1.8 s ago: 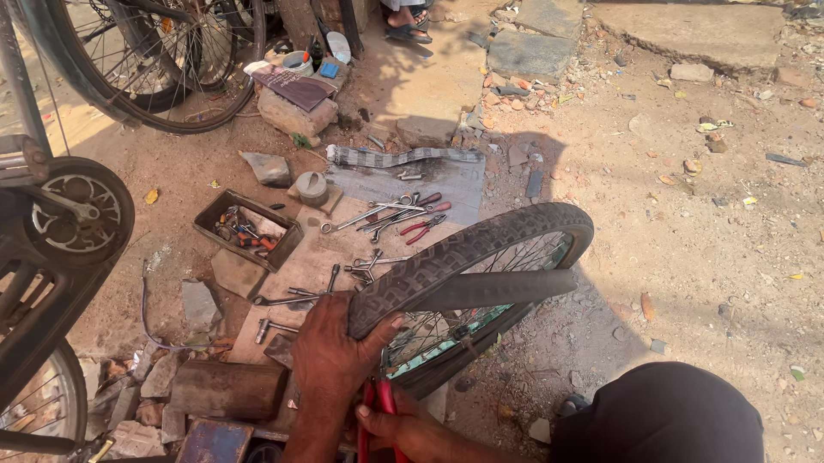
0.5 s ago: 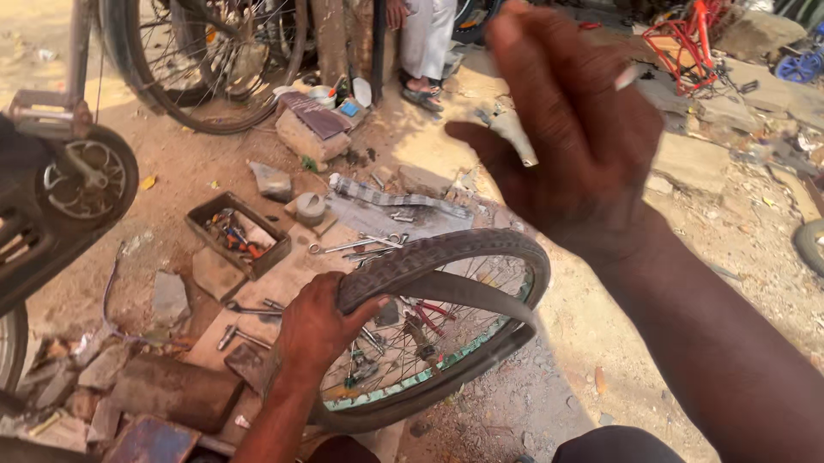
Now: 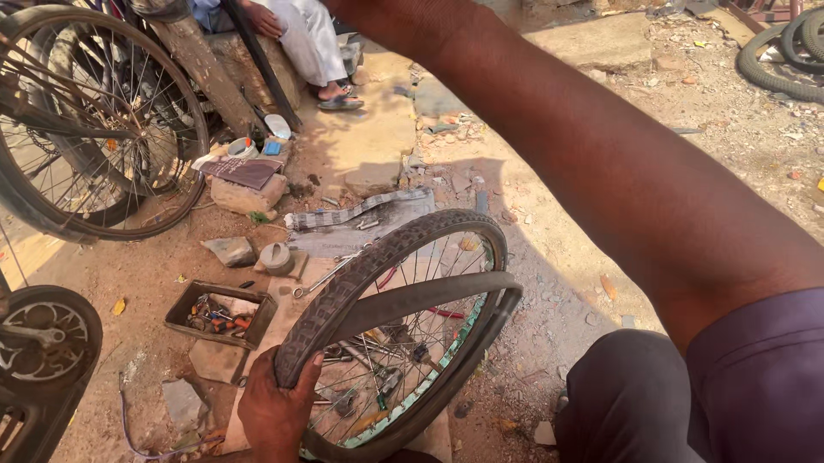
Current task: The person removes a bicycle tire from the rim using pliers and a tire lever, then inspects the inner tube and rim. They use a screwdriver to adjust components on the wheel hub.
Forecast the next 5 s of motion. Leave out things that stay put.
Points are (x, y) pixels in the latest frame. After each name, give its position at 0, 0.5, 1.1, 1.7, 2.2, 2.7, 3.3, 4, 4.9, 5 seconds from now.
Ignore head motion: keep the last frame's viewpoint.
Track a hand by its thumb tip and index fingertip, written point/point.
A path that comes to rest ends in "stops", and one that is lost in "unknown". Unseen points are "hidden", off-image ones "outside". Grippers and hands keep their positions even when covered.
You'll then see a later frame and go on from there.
bicycle wheel with green rim and black tire: (393, 334) (393, 336) (405, 301) (450, 310) stops
black inner tube: (470, 288) (470, 289) (487, 341) (505, 314) (502, 306) stops
left hand: (321, 358)/(281, 350) (324, 356)/(278, 348) (375, 332)/(348, 333) (441, 345)/(448, 325) (451, 360)/(460, 318) (458, 363)/(466, 327) (458, 353)/(470, 332) (460, 356)/(472, 332) (454, 358)/(468, 336) (453, 354)/(463, 333)

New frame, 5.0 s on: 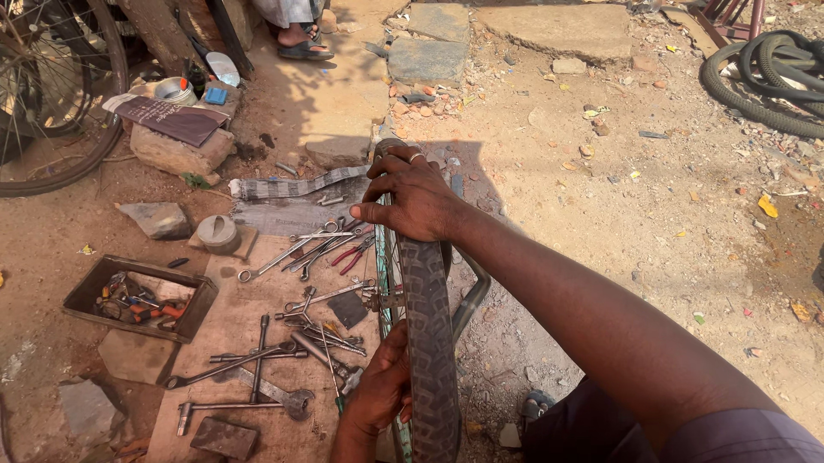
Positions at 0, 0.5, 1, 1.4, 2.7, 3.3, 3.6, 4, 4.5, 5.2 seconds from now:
bicycle wheel with green rim and black tire: (416, 298) (417, 298) (414, 298) (408, 301) (355, 292) (302, 337) (334, 337) (355, 303) (357, 302) (357, 316)
black inner tube: (474, 296) (476, 295) (471, 290) (462, 284) (445, 357) (418, 272) (418, 284) (426, 256) (456, 265) (435, 268)
large red-handled pliers: (404, 302) (404, 302) (404, 302) (404, 302) (404, 302) (430, 343) (450, 347) (417, 401) (298, 431) (339, 422)
left hand: (415, 346)/(426, 323) (418, 351)/(433, 325) (424, 350)/(440, 324) (423, 349)/(441, 323) (372, 314)/(304, 246) (261, 433)/(193, 410) (264, 432)/(189, 407) (266, 320)/(231, 299) (241, 366)/(205, 327) (281, 388)/(233, 353)
right hand: (353, 217)/(369, 206) (353, 219)/(369, 207) (358, 216)/(372, 201) (360, 211)/(374, 199) (452, 231)/(440, 250) (423, 361)/(425, 353) (440, 364)/(446, 352) (414, 411)/(407, 404) (303, 449)/(289, 444) (324, 419)/(330, 440)

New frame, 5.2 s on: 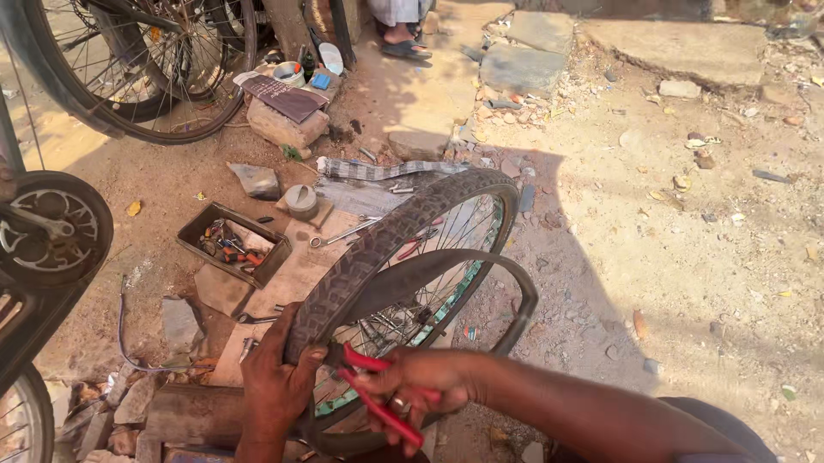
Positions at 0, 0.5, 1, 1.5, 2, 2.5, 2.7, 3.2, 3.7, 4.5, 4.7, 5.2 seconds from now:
bicycle wheel with green rim and black tire: (406, 293) (398, 299) (384, 304) (362, 318) (360, 327) (353, 324) (360, 327) (366, 322) (366, 323) (428, 309) (431, 316) (430, 308)
black inner tube: (489, 260) (466, 264) (453, 283) (424, 288) (426, 292) (419, 287) (423, 283) (434, 277) (432, 278) (480, 355) (487, 340) (481, 329)
large red-handled pliers: (373, 386) (368, 399) (351, 412) (343, 418) (336, 436) (341, 417) (332, 425) (348, 427) (336, 432) (337, 160) (365, 157) (354, 203)
left hand: (328, 344)/(294, 305) (343, 353)/(298, 307) (353, 354)/(309, 308) (336, 352)/(297, 308) (354, 350)/(314, 302) (345, 344)/(303, 299) (359, 336)/(316, 296) (368, 333)/(325, 292) (361, 336)/(315, 293) (415, 282)/(412, 288) (427, 292)/(446, 289) (460, 310)/(480, 302)
right hand: (361, 381)/(364, 402) (370, 397)/(376, 417) (378, 398)/(385, 423) (374, 397)/(375, 422) (364, 412)/(364, 427) (377, 387)/(380, 412) (358, 400)/(355, 408) (365, 393)/(364, 404) (349, 395)/(353, 413) (371, 185)/(399, 176) (396, 190)/(419, 180) (392, 227)/(399, 197)

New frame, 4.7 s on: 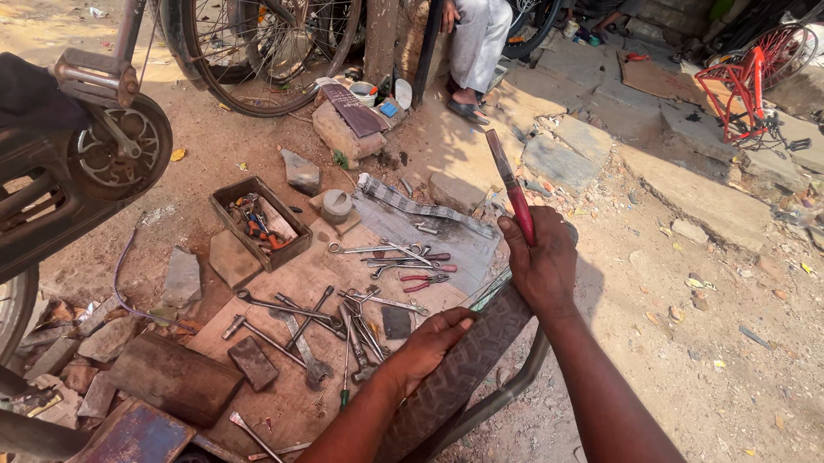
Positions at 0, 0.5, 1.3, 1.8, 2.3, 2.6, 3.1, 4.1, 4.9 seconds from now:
bicycle wheel with green rim and black tire: (476, 341) (474, 333) (474, 329) (487, 319) (482, 321) (480, 320) (482, 325) (497, 330) (495, 333)
black inner tube: (521, 382) (520, 370) (518, 351) (541, 383) (573, 329) (573, 328) (577, 332) (593, 353) (578, 346)
large red-handled pliers: (511, 186) (483, 221) (446, 231) (444, 251) (425, 258) (417, 310) (452, 305) stops
left hand: (474, 319)/(489, 323) (492, 347)/(509, 347) (378, 337)/(386, 335) (331, 385)/(334, 395) (360, 312)/(373, 328) (416, 329)/(430, 346) (449, 337)/(445, 336) (476, 336)/(475, 344) (462, 348)/(468, 359)
right hand: (501, 222)/(520, 222) (483, 250)/(497, 229) (466, 265)/(481, 243) (456, 277)/(474, 258) (431, 268)/(455, 230) (437, 254)/(458, 241) (442, 259)/(460, 250) (498, 333)/(475, 333) (513, 350)/(491, 339)

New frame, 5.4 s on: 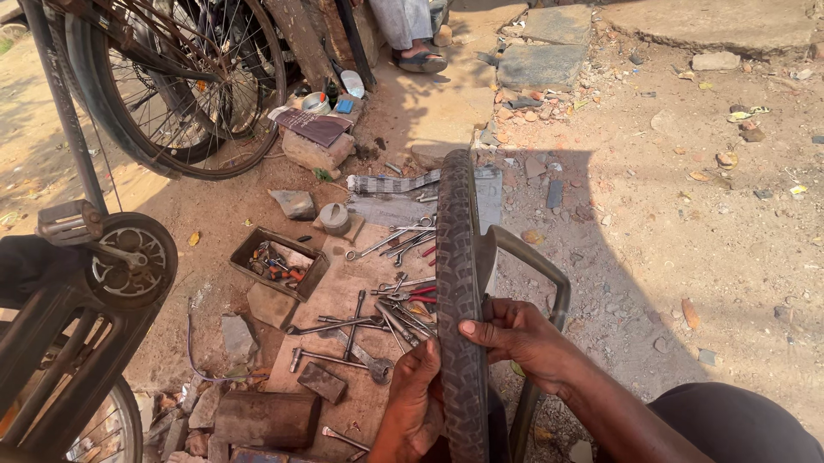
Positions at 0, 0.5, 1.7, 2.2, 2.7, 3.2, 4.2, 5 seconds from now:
bicycle wheel with green rim and black tire: (461, 302) (463, 304) (454, 260) (467, 273) (475, 270) (472, 275) (471, 273) (456, 275)
black inner tube: (554, 278) (539, 263) (565, 157) (555, 172) (545, 262) (541, 264) (507, 258) (500, 256)
left hand: (429, 340)/(453, 344) (437, 341)/(456, 354) (513, 294)/(473, 253) (507, 297)/(500, 281) (494, 293)/(488, 288) (499, 297)/(488, 296) (501, 294)/(492, 286) (485, 288)/(472, 289)
right hand: (468, 327)/(462, 324) (496, 272)/(467, 284) (531, 210)/(536, 151) (498, 230)/(521, 172) (498, 275)/(486, 282) (514, 264)/(496, 267) (509, 279)/(499, 282) (512, 266)/(497, 271)

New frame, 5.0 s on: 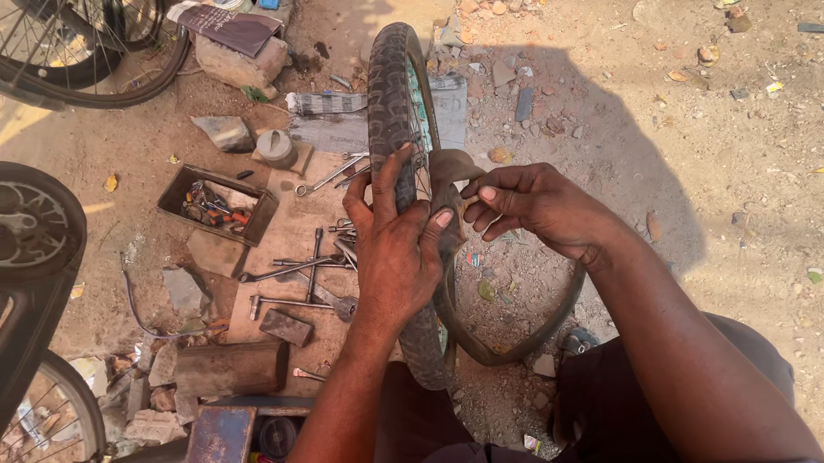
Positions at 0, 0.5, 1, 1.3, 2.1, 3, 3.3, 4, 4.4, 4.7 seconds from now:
bicycle wheel with green rim and black tire: (412, 206) (408, 209) (414, 217) (417, 226) (417, 229) (491, 221) (487, 230) (430, 254) (434, 252) (402, 228)
black inner tube: (463, 174) (455, 179) (499, 216) (491, 214) (621, 185) (508, 251) stops
metal tire lever: (309, 374) (309, 374) (309, 374) (309, 374) (309, 374) (309, 374) (297, 396) (300, 360) (291, 323) (241, 311)
left hand: (446, 220)/(431, 221) (445, 225)/(432, 225) (448, 231)/(433, 237) (460, 231)/(439, 242) (472, 257)/(454, 249) (462, 370)/(450, 354) (350, 360)/(322, 370) (324, 351)/(315, 360) (323, 310)/(335, 316) (294, 281)/(329, 284)
right hand: (478, 191)/(460, 196) (480, 185)/(462, 203) (518, 220)/(527, 196) (503, 216)/(507, 212) (644, 153)/(681, 133) (521, 180)/(541, 174) (539, 192)/(560, 185) (459, 232)/(485, 163) (461, 229)/(471, 136) (463, 197)/(447, 118)

